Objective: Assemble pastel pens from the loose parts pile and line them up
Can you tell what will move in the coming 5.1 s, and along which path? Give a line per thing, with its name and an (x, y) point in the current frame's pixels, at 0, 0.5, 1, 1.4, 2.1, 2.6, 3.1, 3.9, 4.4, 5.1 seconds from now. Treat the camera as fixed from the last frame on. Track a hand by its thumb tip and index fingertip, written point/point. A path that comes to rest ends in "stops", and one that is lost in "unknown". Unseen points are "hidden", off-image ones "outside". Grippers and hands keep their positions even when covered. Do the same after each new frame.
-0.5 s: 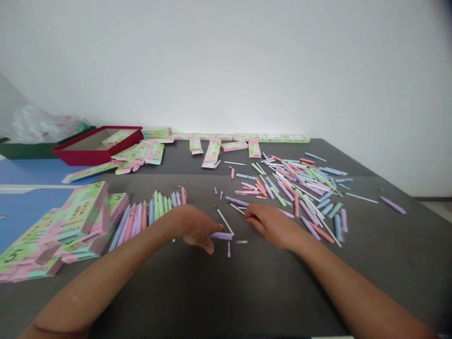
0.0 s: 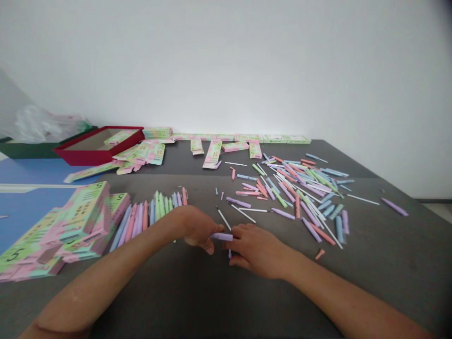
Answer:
small purple pen plunger: (230, 252) (232, 263) (255, 238) (250, 240) (248, 239) (247, 235) (245, 235) (254, 230) stops
right hand: (231, 262)/(226, 251) (245, 267)/(235, 266) (260, 239)/(257, 238) (256, 240)/(254, 240) (252, 242)/(251, 239) (252, 237)/(251, 235) (252, 236)/(250, 235) (261, 232)/(261, 229) (271, 204)/(270, 205) (227, 192)/(221, 189)

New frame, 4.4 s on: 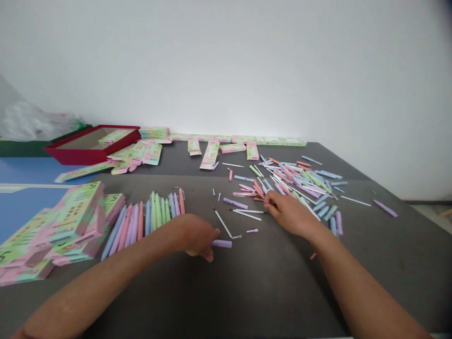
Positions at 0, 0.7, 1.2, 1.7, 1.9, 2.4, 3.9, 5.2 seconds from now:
small purple pen plunger: (252, 231) (252, 231) (252, 231) (252, 231) (247, 234) (245, 236) (235, 238) (233, 234)
small purple pen plunger: (219, 197) (218, 198) (231, 195) (248, 227) (244, 220) stops
right hand: (267, 205)/(267, 206) (224, 193)/(218, 190) (232, 189)/(231, 191) (256, 233)/(255, 233) (255, 234)/(253, 235) (254, 235)/(253, 236) (241, 239)/(241, 240) (241, 237)/(238, 238)

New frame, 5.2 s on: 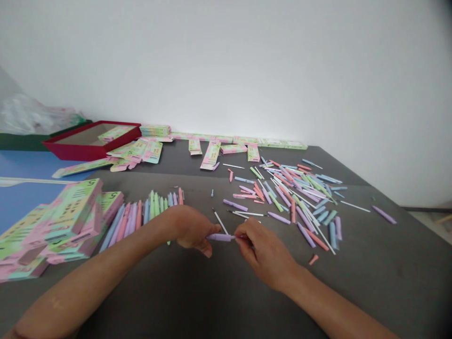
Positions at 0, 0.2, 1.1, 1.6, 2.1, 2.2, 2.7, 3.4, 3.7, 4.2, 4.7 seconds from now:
left hand: (207, 257)/(217, 234) (207, 257)/(217, 234) (208, 260)/(217, 238) (207, 260)/(217, 239) (206, 259)/(216, 238) (206, 258)/(216, 238) (206, 260)/(215, 239) (206, 263)/(216, 240) (206, 262)/(216, 240) (205, 264)/(216, 240) (206, 265)/(215, 244)
right hand: (241, 240)/(237, 241) (238, 241)/(235, 242) (238, 244)/(233, 241) (237, 244)/(230, 239) (239, 243)/(232, 242) (240, 243)/(233, 242) (237, 245)/(232, 242) (237, 251)/(234, 248) (236, 251)/(234, 250) (232, 250)/(233, 248) (230, 253)/(230, 247)

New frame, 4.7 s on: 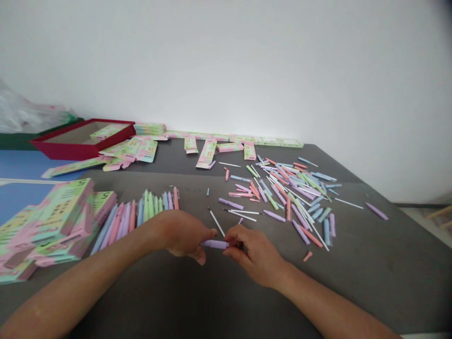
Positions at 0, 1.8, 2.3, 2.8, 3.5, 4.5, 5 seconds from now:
purple pen barrel: (215, 244) (201, 201) (200, 202) (198, 208) (202, 211) (203, 207) (202, 205)
small purple pen plunger: (227, 245) (203, 190) hidden hidden hidden hidden (220, 201)
left hand: (200, 264)/(210, 243) (205, 226)/(203, 219) (202, 221)/(200, 221) unknown
right hand: (224, 252)/(225, 246) (202, 195)/(201, 189) (201, 203)/(200, 198) (198, 218)/(201, 206) (196, 218)/(198, 210) (213, 206)/(215, 202) (212, 204)/(215, 200)

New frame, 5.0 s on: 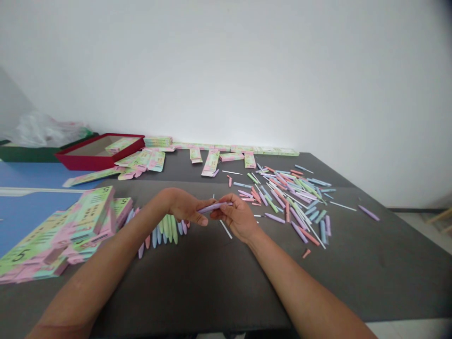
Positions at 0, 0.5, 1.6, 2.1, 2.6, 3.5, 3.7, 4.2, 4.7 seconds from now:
small purple pen plunger: (227, 203) (226, 205) hidden hidden (224, 213) hidden hidden hidden hidden
right hand: (221, 205)/(223, 203) (219, 208)/(218, 203) (216, 208)/(218, 211) (216, 206)/(217, 209) (222, 203)/(218, 206) (220, 209)/(217, 204) (218, 211)/(215, 206) (217, 214)/(213, 206) (235, 234)/(231, 232)

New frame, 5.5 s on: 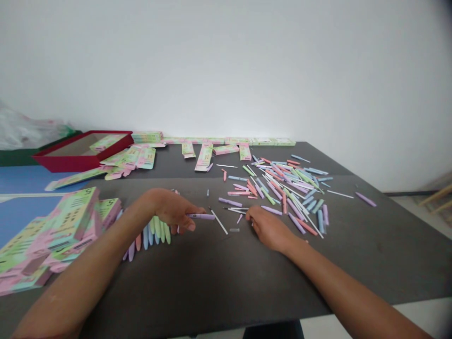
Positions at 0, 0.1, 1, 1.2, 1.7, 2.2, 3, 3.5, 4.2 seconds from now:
purple pen barrel: (202, 217) (203, 217) (205, 221) (203, 221) (203, 219) (204, 221) (204, 221) (205, 223) (206, 227)
left hand: (194, 228)/(206, 214) (194, 229)/(205, 217) (192, 232)/(204, 220) (191, 232)/(204, 221) (192, 231)/(204, 218) (190, 231)/(204, 220) (190, 229)/(203, 221) (192, 233)/(204, 220) (194, 238)/(205, 227)
right hand: (255, 222)/(247, 222) (250, 224)/(245, 222) (282, 200)/(281, 203) (279, 204)/(278, 204) (278, 204)/(279, 206) (284, 190)/(281, 187) (289, 186)/(289, 189) (277, 200)/(276, 200) (257, 224)/(255, 227)

